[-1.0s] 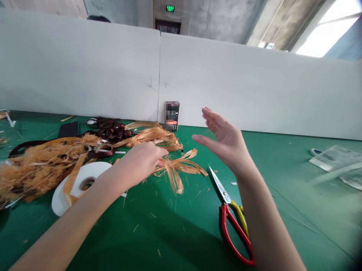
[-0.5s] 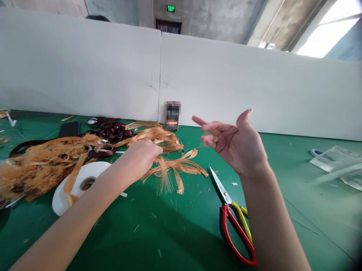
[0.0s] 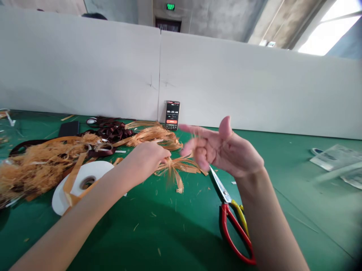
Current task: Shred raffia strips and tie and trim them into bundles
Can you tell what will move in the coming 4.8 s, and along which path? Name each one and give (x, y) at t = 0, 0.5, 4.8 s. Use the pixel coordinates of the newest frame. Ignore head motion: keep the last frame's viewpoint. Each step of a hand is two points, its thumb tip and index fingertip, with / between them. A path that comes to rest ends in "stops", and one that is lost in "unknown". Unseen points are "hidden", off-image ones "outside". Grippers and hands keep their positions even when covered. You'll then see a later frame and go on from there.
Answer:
right hand: (218, 115)/(175, 129) (220, 114)/(206, 134) (215, 114)/(180, 153)

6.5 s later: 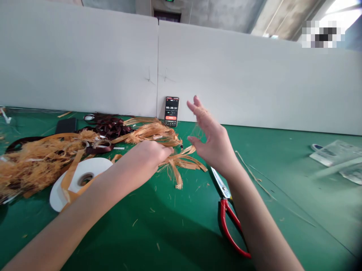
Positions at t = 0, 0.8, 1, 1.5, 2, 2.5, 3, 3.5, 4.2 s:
tan raffia ribbon strip: (169, 161) (162, 169) (161, 168) (160, 165) (159, 160) (157, 156) (154, 146) (158, 133) (164, 144)
left hand: (159, 155)/(172, 155) (155, 155)/(166, 161) (154, 156)/(166, 158) (150, 155)/(157, 161) unknown
right hand: (188, 132)/(183, 109) (218, 104)/(178, 117) (182, 137)/(179, 118) (228, 99)/(193, 127) (194, 125)/(166, 143) (193, 123)/(192, 131) (203, 117)/(201, 135) (185, 127)/(186, 138) (168, 153)/(170, 139)

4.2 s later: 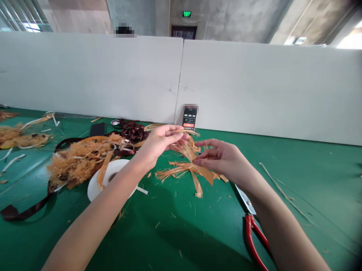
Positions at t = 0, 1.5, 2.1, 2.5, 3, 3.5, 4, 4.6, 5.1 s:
tan raffia ribbon strip: (190, 152) (190, 150) (180, 146) (179, 146) (176, 148) (181, 146) (184, 149) (173, 141) (174, 143)
left hand: (184, 133)/(184, 130) (193, 141)/(190, 131) (184, 143)/(186, 125) (185, 147)/(184, 125) (182, 147)/(181, 127) (185, 144)/(183, 121) (191, 151)/(189, 125) (179, 144)/(175, 120) (179, 145)/(177, 119)
right hand: (194, 160)/(194, 147) (195, 149)/(196, 143) (222, 136)/(224, 153) (228, 130)/(288, 101) (233, 126)/(234, 111) (239, 127)/(198, 169) (208, 143)/(205, 135) (240, 120)/(211, 150) (203, 155)/(191, 128)

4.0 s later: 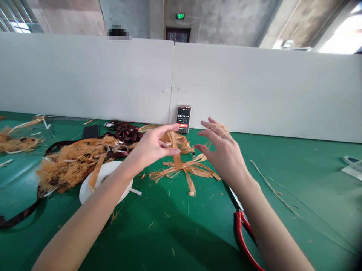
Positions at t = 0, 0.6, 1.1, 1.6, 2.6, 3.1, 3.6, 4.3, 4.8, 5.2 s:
tan raffia ribbon strip: (175, 148) (165, 142) (166, 143) (171, 147) (167, 147) (165, 148) (172, 152) (177, 156) (174, 155) (174, 151)
left hand: (181, 150)/(179, 125) (171, 145)/(166, 120) (171, 145)/(168, 120) (175, 152)/(174, 123) (169, 142)/(171, 127) (168, 140)/(172, 127) (173, 155)/(180, 134) (171, 142)/(176, 127) (183, 153)/(185, 136) (179, 152)/(183, 135)
right hand: (197, 143)/(194, 135) (223, 120)/(199, 149) (191, 154)/(180, 128) (187, 148)/(193, 153) (175, 157)/(185, 162) (180, 149)/(188, 156) (174, 153)/(180, 146) (178, 150)/(185, 144) (181, 150)/(185, 143) (183, 148)/(187, 157)

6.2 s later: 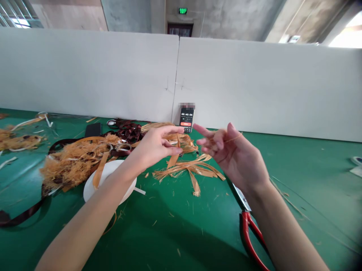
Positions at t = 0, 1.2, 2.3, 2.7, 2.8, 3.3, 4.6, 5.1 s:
tan raffia ribbon strip: (177, 149) (172, 142) (174, 150) (178, 155) (180, 155) (174, 149) (171, 147) (176, 150)
left hand: (184, 150)/(185, 130) (178, 143)/(175, 120) (181, 153)/(179, 131) (182, 163)/(188, 141) (183, 163)/(189, 141) (179, 151)/(177, 128) (177, 154)/(177, 130) (179, 159)/(185, 133)
right hand: (228, 121)/(218, 149) (201, 142)/(216, 166) (211, 134)/(185, 171) (198, 148)/(191, 133) (196, 148)/(194, 148) (197, 139)/(194, 169) (214, 129)/(195, 148) (194, 154)/(183, 130)

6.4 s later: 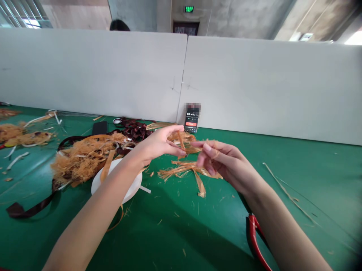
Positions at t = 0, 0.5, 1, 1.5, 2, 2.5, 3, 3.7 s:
tan raffia ribbon strip: (182, 144) (185, 149) (187, 148) (183, 166) (183, 161) (187, 164) (189, 163) (182, 152)
left hand: (187, 155)/(185, 128) (188, 162)/(192, 133) (189, 156)/(191, 134) (189, 170)/(193, 161) (188, 164)/(188, 149) (192, 168)/(189, 146) (194, 169)/(189, 144) (185, 157)/(182, 133)
right hand: (204, 145)/(193, 144) (196, 151)/(198, 154) (195, 151)/(198, 161) (210, 158)/(207, 134) (242, 137)/(231, 163) (233, 147)/(208, 148) (216, 148)/(217, 170) (219, 158)/(228, 174)

